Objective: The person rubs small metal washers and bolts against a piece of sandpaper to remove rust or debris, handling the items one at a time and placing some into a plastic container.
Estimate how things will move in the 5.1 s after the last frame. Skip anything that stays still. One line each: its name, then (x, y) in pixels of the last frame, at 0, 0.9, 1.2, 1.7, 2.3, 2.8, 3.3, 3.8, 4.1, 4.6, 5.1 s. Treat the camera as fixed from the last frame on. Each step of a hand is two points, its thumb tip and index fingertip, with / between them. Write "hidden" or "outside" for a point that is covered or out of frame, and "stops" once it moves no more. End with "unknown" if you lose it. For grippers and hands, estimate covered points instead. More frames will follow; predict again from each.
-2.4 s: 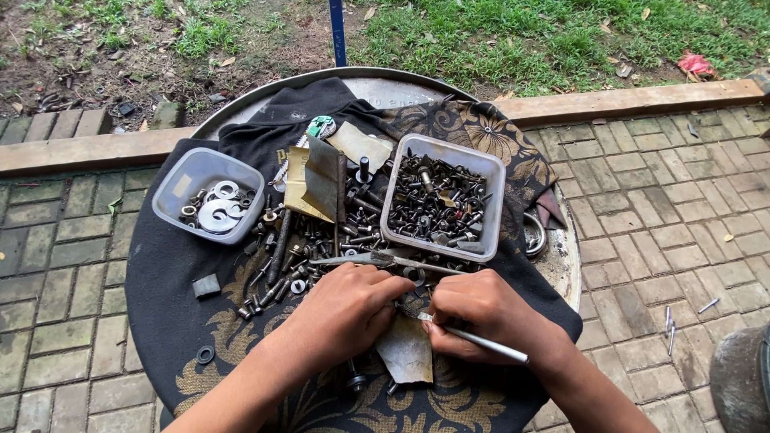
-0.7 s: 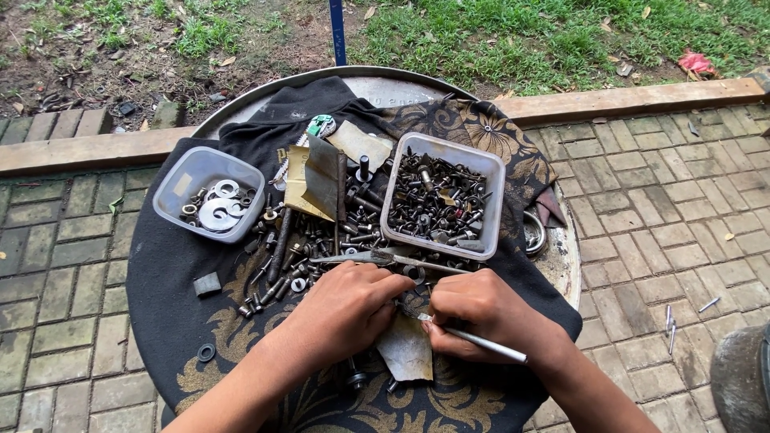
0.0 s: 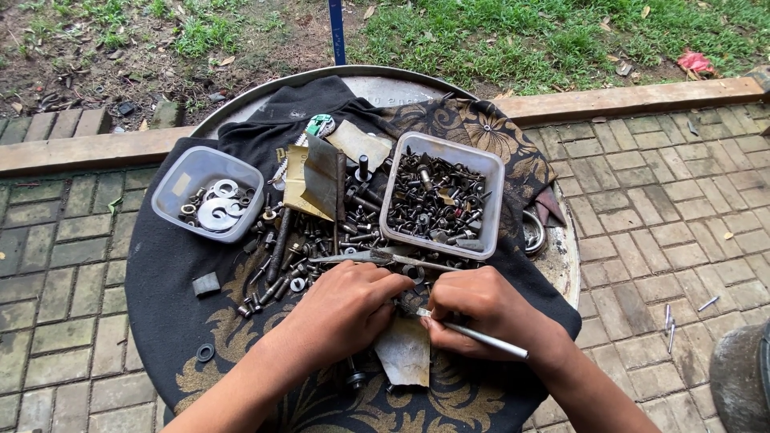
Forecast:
left hand: (385, 306)/(408, 287) (394, 302)/(384, 301) (394, 298)/(381, 301) (395, 297)/(381, 300) (394, 296)/(382, 299) (395, 296)/(382, 299) (392, 295)/(381, 298) (391, 303)/(381, 298) (395, 295)/(384, 296) (394, 293)/(382, 297) (397, 299)/(380, 301)

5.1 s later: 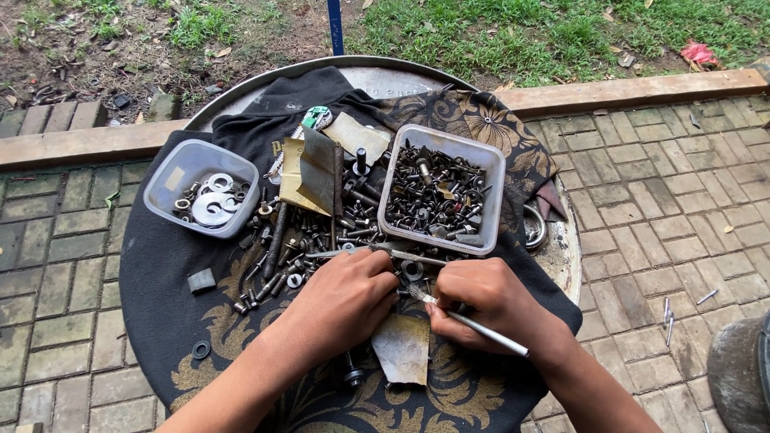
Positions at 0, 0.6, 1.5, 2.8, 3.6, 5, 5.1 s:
small brush with silver handle: (473, 325) (475, 328) (472, 327) (474, 324) (469, 324) (480, 333) (483, 339)
small metal bolt: (402, 292) (402, 291) (402, 290) (402, 290) (402, 290) (399, 318) (400, 318)
left hand: (397, 295)/(380, 298) (395, 291)/(382, 294) (394, 289)/(383, 293) (394, 288)/(382, 292) (391, 286)/(383, 292) (392, 320)/(373, 323) (392, 320)/(374, 323)
right hand: (429, 302)/(450, 308) (430, 306)/(450, 313) (428, 309)/(446, 314) (428, 304)/(449, 311) (423, 307)/(447, 313) (427, 318)/(457, 321) (429, 321)/(458, 327)

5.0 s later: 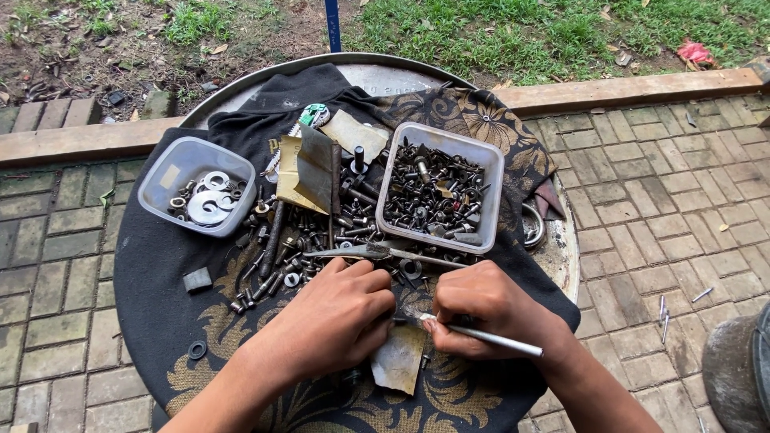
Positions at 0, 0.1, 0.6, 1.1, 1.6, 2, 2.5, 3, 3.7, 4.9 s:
small brush with silver handle: (479, 334) (482, 340) (475, 344) (472, 352) (475, 336) (463, 352) (497, 326) (480, 321) (479, 331) (483, 318)
worn sandpaper scrap: (398, 357) (398, 357) (398, 357) (398, 357) (403, 336) (407, 322) (413, 330) stops
small metal bolt: (397, 319) (398, 319) (396, 312) (393, 299) (392, 300) (392, 301) (406, 314) (408, 312) (406, 310) (409, 305)
left hand: (390, 320)/(370, 324) (389, 321)/(371, 324) (388, 320)/(375, 315) (387, 308)/(383, 296) (385, 308)/(384, 295) (382, 312)/(382, 298) (398, 315)/(381, 314) (401, 314)/(386, 312) (404, 311)/(383, 311) (400, 308)/(392, 303)
right hand: (425, 319)/(455, 322) (427, 322)/(457, 328) (425, 327)/(459, 329) (423, 387)/(440, 367) (415, 337)/(447, 336) (415, 374)/(441, 362) (429, 318)/(466, 323) (427, 314)/(463, 317) (422, 320)/(463, 325) (427, 326)/(448, 322)

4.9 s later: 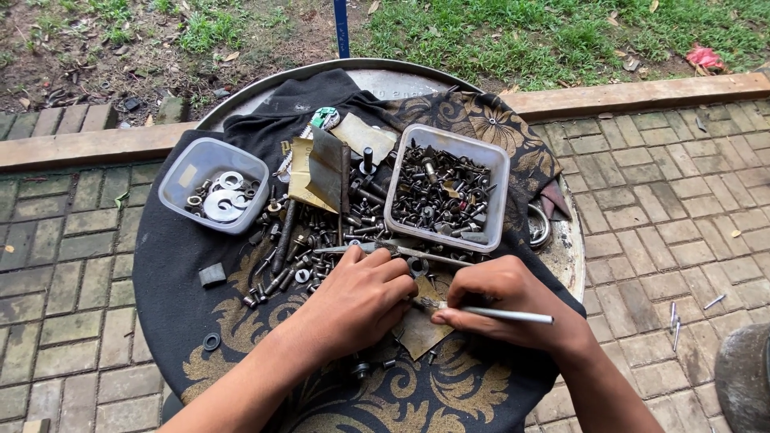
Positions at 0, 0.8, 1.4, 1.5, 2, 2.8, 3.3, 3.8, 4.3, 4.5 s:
small brush with silver handle: (488, 313) (490, 328) (491, 330) (488, 330) (489, 328) (488, 329) (489, 328) (489, 329) (488, 335) (493, 328)

